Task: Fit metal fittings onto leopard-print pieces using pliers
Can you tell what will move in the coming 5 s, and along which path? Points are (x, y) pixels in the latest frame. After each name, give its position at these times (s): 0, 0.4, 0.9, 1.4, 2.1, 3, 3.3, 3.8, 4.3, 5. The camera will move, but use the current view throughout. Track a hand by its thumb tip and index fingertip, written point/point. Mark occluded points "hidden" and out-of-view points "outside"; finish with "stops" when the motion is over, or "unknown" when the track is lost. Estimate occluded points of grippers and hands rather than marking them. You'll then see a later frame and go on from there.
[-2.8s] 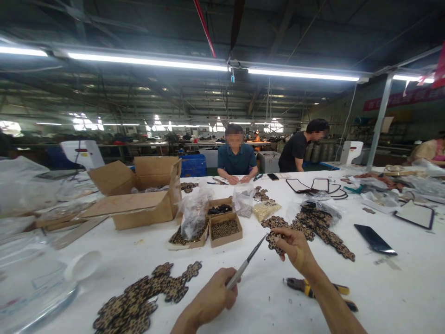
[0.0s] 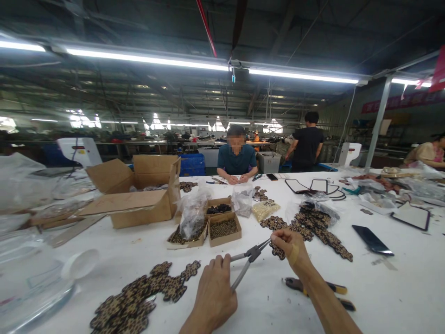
grey-handled needle-nose pliers: (248, 259) (248, 264) (244, 274) (243, 272) (236, 299) (240, 299) stops
leopard-print flower-shaped piece: (278, 248) (279, 252) (280, 259) (279, 256) (282, 257) (272, 269) (272, 271) (270, 270) (263, 268) (257, 259)
left hand: (226, 292)/(230, 257) (226, 297)/(235, 259) (222, 300)/(241, 274) (225, 289)/(231, 292) (238, 301)/(238, 278) (263, 264)/(262, 261) (264, 268)/(261, 266) (262, 270)/(261, 265) (259, 275)/(258, 269) (258, 272)/(255, 262)
right hand: (272, 236)/(272, 238) (271, 241)/(271, 246) (271, 252)/(272, 256) (272, 247)/(273, 252) (274, 251)/(274, 252) (266, 260)/(265, 263) (265, 263)/(264, 265) (264, 265)/(266, 267) (264, 261)/(264, 261) (259, 258)/(256, 251)

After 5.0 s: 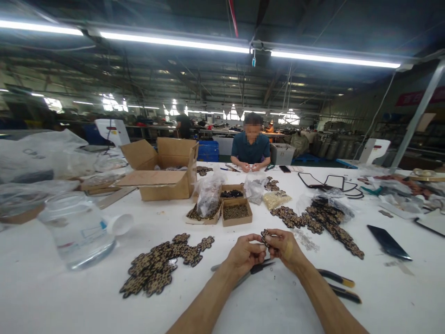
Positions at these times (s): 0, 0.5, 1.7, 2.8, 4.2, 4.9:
leopard-print flower-shaped piece: (266, 239) (268, 240) (254, 250) (251, 242) (254, 245) (256, 248)
left hand: (266, 250)/(263, 241) (268, 246)/(267, 251) (260, 248)/(260, 248) (258, 241)/(257, 244) (261, 246)/(261, 248) (262, 251)/(263, 252)
right hand: (268, 239)/(265, 233) (268, 241)/(265, 232) (266, 245)/(265, 251) (279, 273)/(278, 275) (269, 244)/(269, 244) (268, 249)/(268, 251)

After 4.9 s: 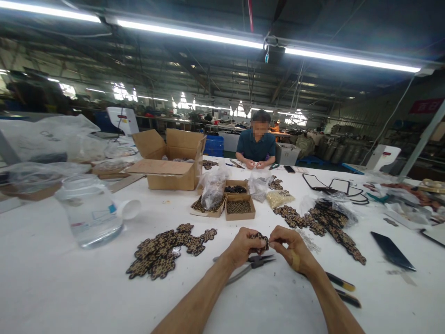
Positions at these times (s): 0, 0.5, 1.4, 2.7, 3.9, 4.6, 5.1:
yellow and black cutting pliers: (330, 284) (330, 284) (330, 284) (280, 244) (289, 236) (290, 240) (291, 240)
leopard-print flower-shaped piece: (259, 242) (261, 243) (255, 236) (247, 229) (269, 241) (275, 248) (274, 246)
left hand: (265, 246)/(266, 247) (268, 246)/(268, 246) (263, 237)/(263, 239) (254, 230)/(256, 230) (271, 245)/(275, 243) (276, 251)/(279, 252) (275, 249)/(278, 250)
right hand: (272, 244)/(271, 246) (273, 242)/(271, 244) (298, 248)/(298, 243) (278, 235)/(271, 234) (276, 240)/(277, 232) (282, 248)/(282, 242) (281, 244)/(280, 236)

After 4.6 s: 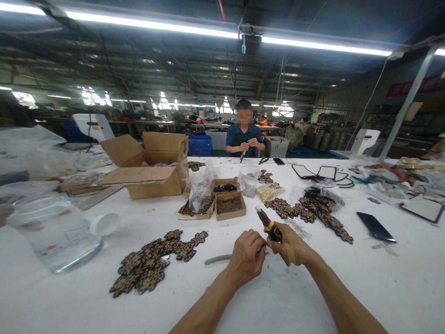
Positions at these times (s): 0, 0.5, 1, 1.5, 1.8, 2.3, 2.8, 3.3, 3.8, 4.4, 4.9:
yellow and black cutting pliers: (276, 236) (277, 236) (279, 236) (277, 236) (279, 234) (280, 236) (277, 236) (282, 238) (277, 235) (271, 228) (269, 231)
leopard-print flower-shaped piece: (264, 245) (262, 243) (263, 244) (262, 245) (265, 244) (265, 245) (262, 246) (258, 245) (238, 233) stops
left hand: (264, 248)/(268, 248) (264, 246)/(266, 246) (265, 247)/(268, 247) (263, 246)/(266, 249) (265, 248)/(270, 248) (265, 249)/(269, 250) (263, 247)/(266, 249) (260, 245)/(263, 246) (239, 233)/(243, 233) stops
right hand: (270, 244)/(270, 238) (269, 240)/(268, 232) (270, 241)/(268, 232) (268, 239)/(268, 233) (270, 238)/(270, 233) (271, 244)/(269, 237) (268, 239)/(269, 233) (273, 239)/(272, 232) (267, 240)/(264, 234) (279, 231)/(263, 212) (274, 233)/(262, 214)

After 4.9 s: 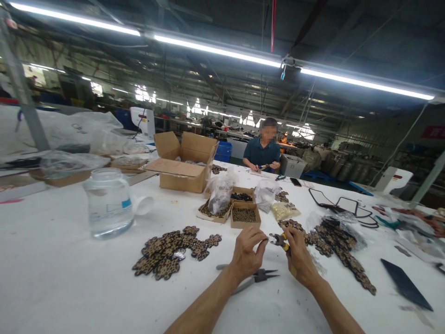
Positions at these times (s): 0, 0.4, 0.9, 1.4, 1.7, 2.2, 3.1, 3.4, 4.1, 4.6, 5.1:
right hand: (293, 252)/(286, 228) (290, 249)/(283, 228) (291, 249)/(283, 229) (294, 248)/(284, 230) (294, 247)/(284, 230) (295, 246)/(284, 232) (291, 244)/(283, 236) (290, 243)/(283, 237) (289, 243)/(283, 239) (287, 243)/(283, 240) (293, 246)/(288, 231)

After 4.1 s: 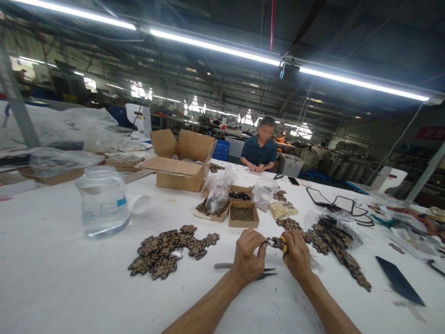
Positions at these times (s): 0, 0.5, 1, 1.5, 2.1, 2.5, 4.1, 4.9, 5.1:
yellow and black cutting pliers: (287, 247) (287, 247) (291, 246) (311, 250) (341, 249) hidden hidden (375, 307) (375, 307)
leopard-print flower-shaped piece: (265, 241) (264, 241) (264, 241) (264, 241) (209, 251) (197, 251) hidden hidden hidden
leopard-print flower-shaped piece: hidden hidden hidden hidden hidden hidden (326, 233) (319, 232) (303, 234)
left hand: (266, 244)/(269, 248) (265, 243)/(268, 247) (266, 244)/(270, 246) (268, 247)/(271, 244) (224, 233)/(222, 231) (199, 222)/(195, 217) (255, 238)/(260, 237) (258, 239)/(262, 239) (266, 243)/(269, 241)
right hand: (287, 242)/(281, 238) (285, 242)/(281, 239) (291, 245)/(286, 230) (304, 246)/(309, 234) (327, 250)/(330, 240) unknown

